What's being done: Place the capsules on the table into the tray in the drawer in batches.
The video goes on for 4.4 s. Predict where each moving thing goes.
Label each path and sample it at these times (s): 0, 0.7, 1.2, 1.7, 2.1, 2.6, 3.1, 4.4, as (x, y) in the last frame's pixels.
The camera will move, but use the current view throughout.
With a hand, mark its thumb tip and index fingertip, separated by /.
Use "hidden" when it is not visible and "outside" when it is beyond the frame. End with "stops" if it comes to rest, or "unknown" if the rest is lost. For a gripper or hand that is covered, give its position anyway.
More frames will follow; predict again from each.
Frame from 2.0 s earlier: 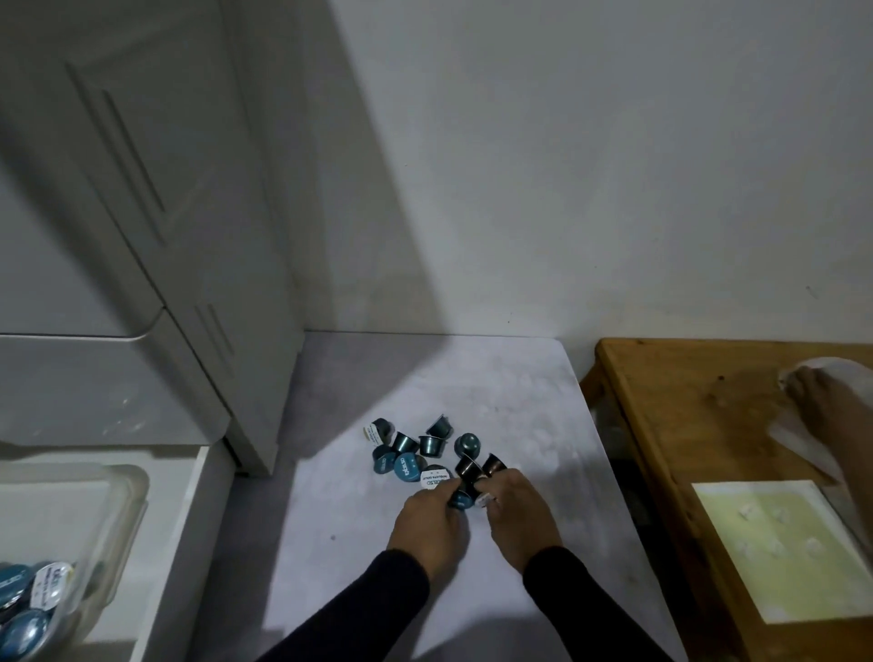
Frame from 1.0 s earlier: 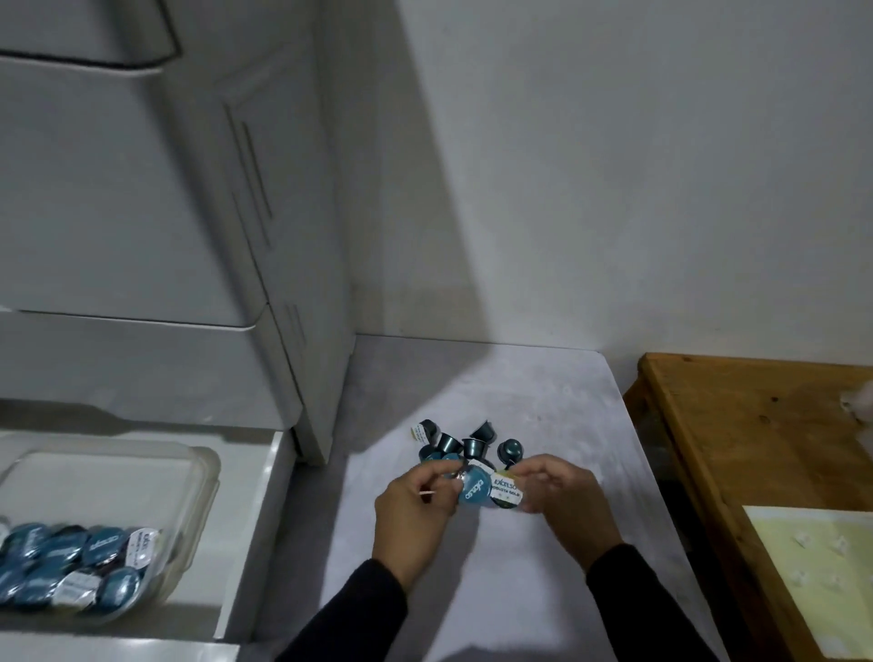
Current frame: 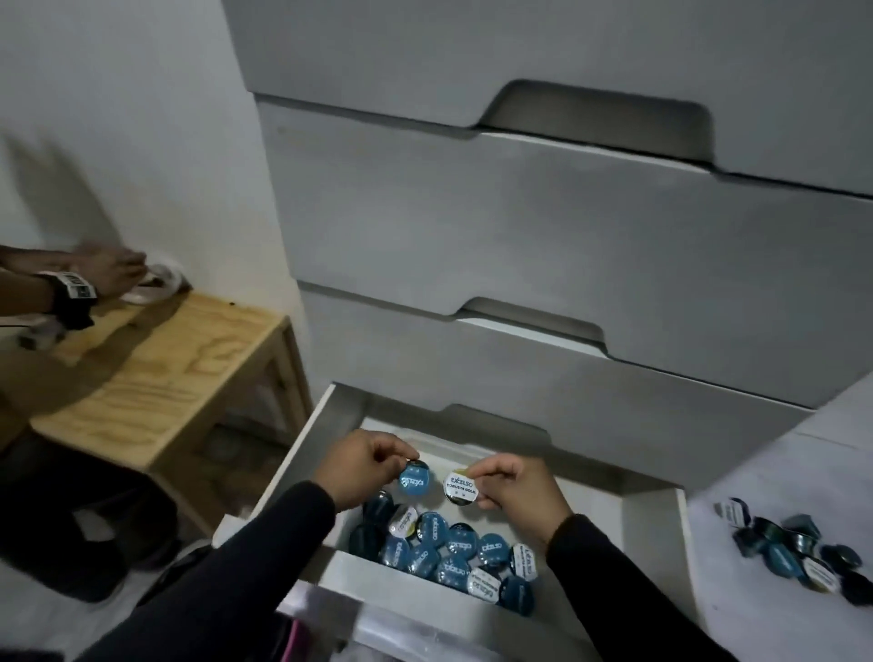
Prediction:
teal-lid coffee capsule: (415, 478) (418, 493) (401, 489) (393, 484) (393, 483) (387, 480) stops
white-lid coffee capsule: (461, 487) (451, 497) (425, 490) (419, 489) (412, 491) stops
left hand: (403, 463)/(418, 462) (410, 467)/(423, 477) (398, 462)/(405, 463) (390, 456)/(402, 452) (380, 469)/(397, 465) (405, 475)/(409, 462) (530, 515)/(519, 463) (773, 558)/(780, 542)
right hand: (476, 482)/(464, 481) (468, 495)/(455, 490) (437, 487)/(431, 481) (430, 484)/(424, 480) (425, 488)/(421, 484) (434, 486)/(440, 465) (541, 527)/(544, 505) (791, 574)/(771, 555)

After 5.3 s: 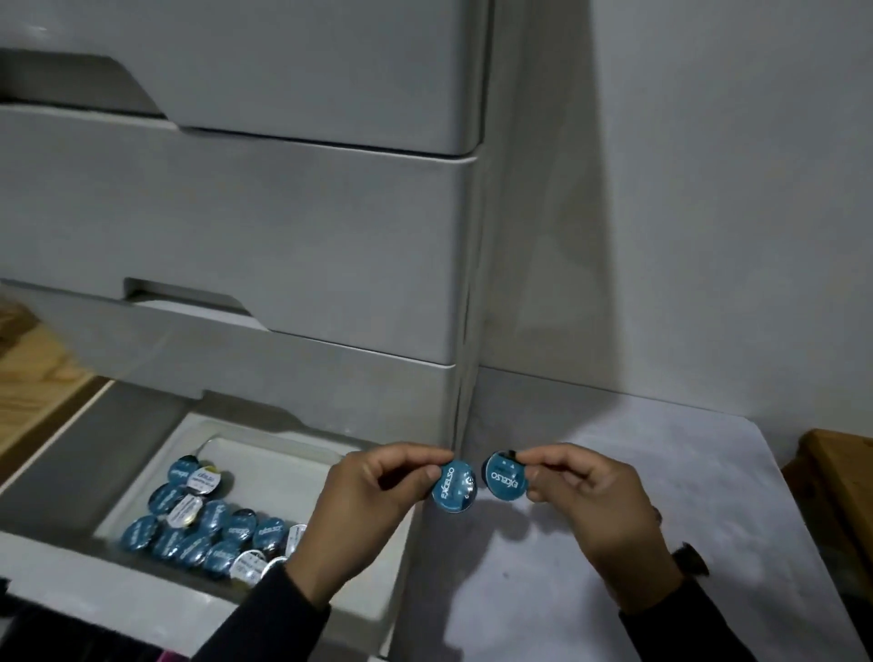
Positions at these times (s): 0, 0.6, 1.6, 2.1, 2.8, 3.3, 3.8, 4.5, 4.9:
teal-lid coffee capsule: (454, 486) (239, 471) (239, 487) (239, 486) (230, 480) stops
teal-lid coffee capsule: (505, 475) (265, 484) (255, 488) stops
teal-lid coffee capsule: (644, 544) (644, 544) (644, 544) (644, 544) (644, 544) (644, 544) (658, 549) (667, 549) (676, 532)
teal-lid coffee capsule: (690, 561) (690, 561) (690, 561) (690, 561) (690, 561) (689, 560) (688, 558) (689, 591) (695, 600)
left hand: (438, 473)/(455, 460) (225, 453)/(237, 456) (221, 467)/(232, 472) (218, 466)/(244, 460) (348, 493)/(370, 461) (612, 559)/(617, 543) (680, 553)/(688, 535) (658, 555)/(674, 569) (682, 543)/(691, 550)
right hand: (527, 470)/(516, 461) (275, 473)/(258, 472) (274, 480)/(252, 478) (251, 483)/(273, 460) (363, 510)/(379, 487) (641, 569)/(650, 538) (687, 561)/(688, 539) (694, 592)/(685, 581) (706, 601)/(694, 590)

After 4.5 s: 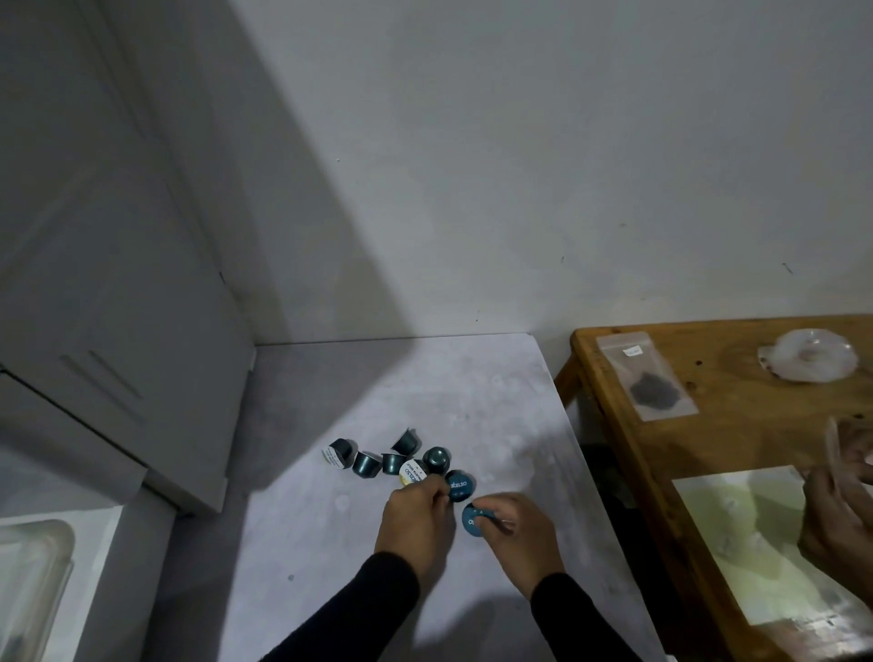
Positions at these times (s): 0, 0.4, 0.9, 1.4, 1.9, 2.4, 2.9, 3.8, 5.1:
teal-lid coffee capsule: (458, 485) (464, 466) (477, 472) (404, 459) outside outside outside outside outside
teal-lid coffee capsule: (476, 519) (482, 524) (492, 524) (447, 448) (51, 590) outside (12, 602) outside outside
left hand: (441, 499)/(454, 508) (459, 481)/(466, 486) (463, 480)/(481, 469) (375, 454)/(393, 448) outside outside outside outside (311, 468)/(317, 445)
right hand: (477, 520)/(469, 512) (488, 524)/(478, 517) (507, 522)/(491, 515) (462, 445)/(445, 438) (46, 564)/outside outside outside outside (359, 498)/(363, 473)

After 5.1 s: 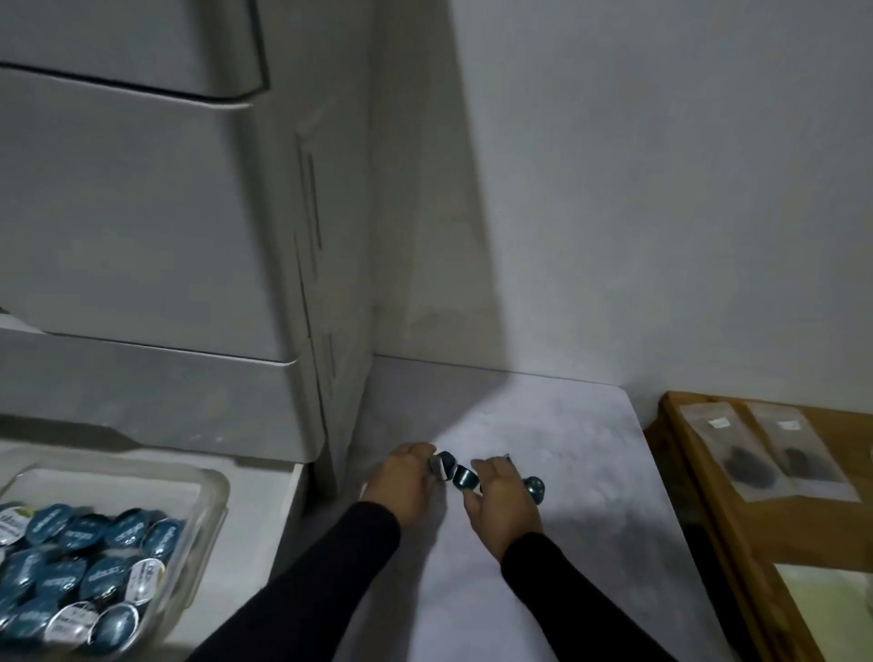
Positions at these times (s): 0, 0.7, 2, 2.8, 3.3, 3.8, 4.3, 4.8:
white-lid coffee capsule: (441, 465) (437, 479) (243, 473) (11, 483) (54, 479) (39, 477) (31, 493) (53, 489)
white-lid coffee capsule: (465, 478) (466, 493) (318, 471) (55, 487) (83, 485) (71, 480) (54, 484) (69, 484)
left hand: (430, 472)/(432, 453) (428, 484)/(446, 475) (221, 504)/(212, 476) outside (8, 483)/(7, 476) outside outside/(12, 474) (17, 473)/(40, 467)
right hand: (466, 510)/(469, 487) (461, 497)/(453, 494) (339, 469)/(323, 459) (69, 486)/(46, 477) (89, 488)/(75, 475) (72, 488)/(63, 476) (59, 488)/(48, 477) (74, 485)/(59, 480)

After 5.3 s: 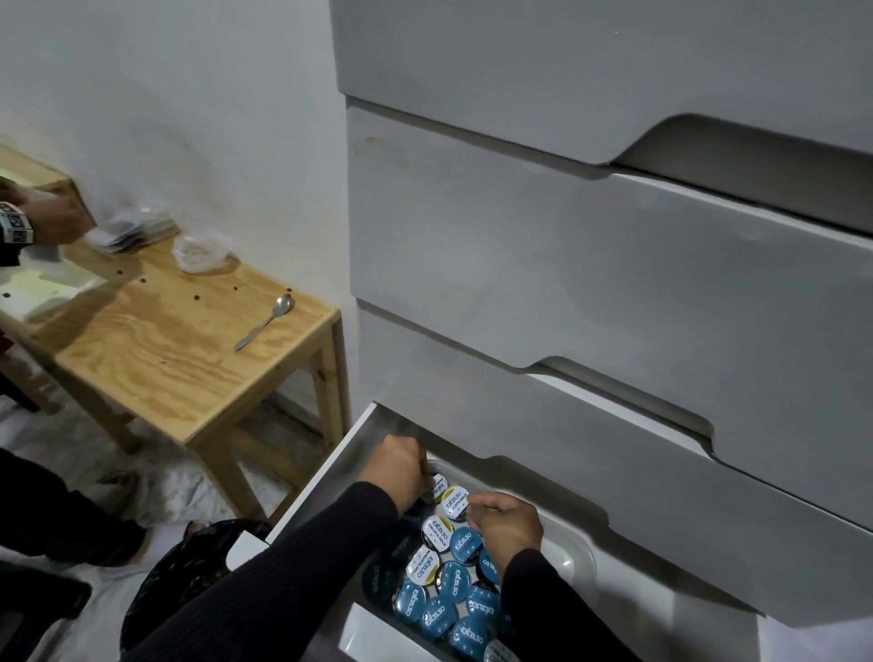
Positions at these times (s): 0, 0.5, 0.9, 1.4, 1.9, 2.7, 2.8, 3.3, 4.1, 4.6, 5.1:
left hand: (429, 472)/(422, 469) (425, 465)/(415, 471) (431, 469)/(419, 474) (430, 469)/(431, 474) (466, 546)/(455, 510) outside outside outside outside outside outside
right hand: (472, 509)/(467, 501) (467, 507)/(463, 499) (475, 512)/(470, 502) (471, 510)/(468, 500) (478, 555)/(487, 535) outside outside outside outside outside outside

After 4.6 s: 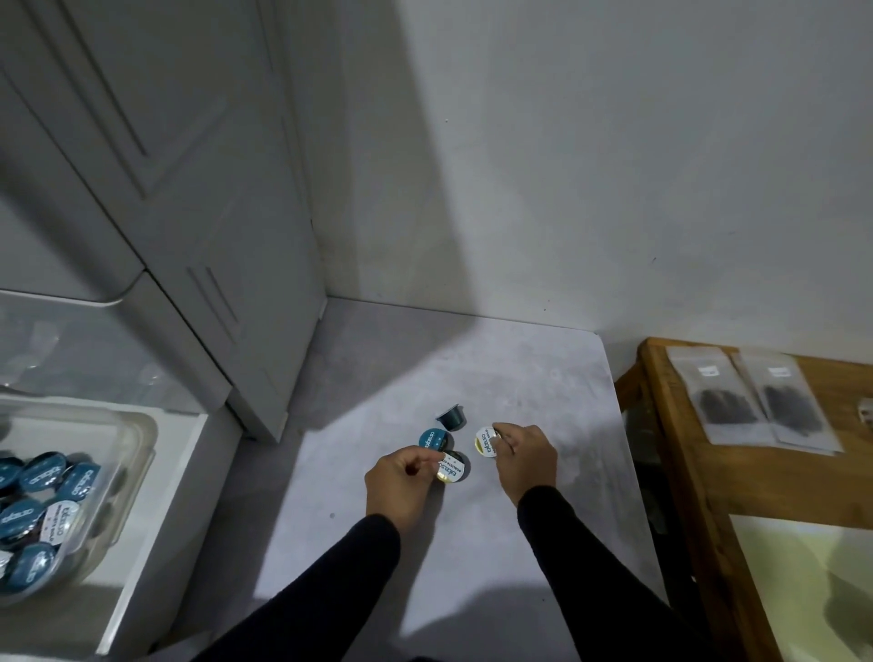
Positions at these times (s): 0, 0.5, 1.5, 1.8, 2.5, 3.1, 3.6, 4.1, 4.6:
white-lid coffee capsule: (452, 467) (453, 468) outside outside (15, 432) outside outside stops
white-lid coffee capsule: (488, 441) (480, 435) outside outside (31, 433) (11, 441) (16, 440) stops
left hand: (431, 463)/(444, 457) (435, 466)/(445, 458) outside outside outside outside outside (245, 461)/(273, 421) (426, 445)/(435, 432)
right hand: (499, 442)/(494, 431) (491, 439)/(484, 427) (13, 474)/outside outside (41, 430)/outside outside/(15, 409) outside/(10, 442) (288, 468)/(314, 444) (448, 416)/(448, 400)

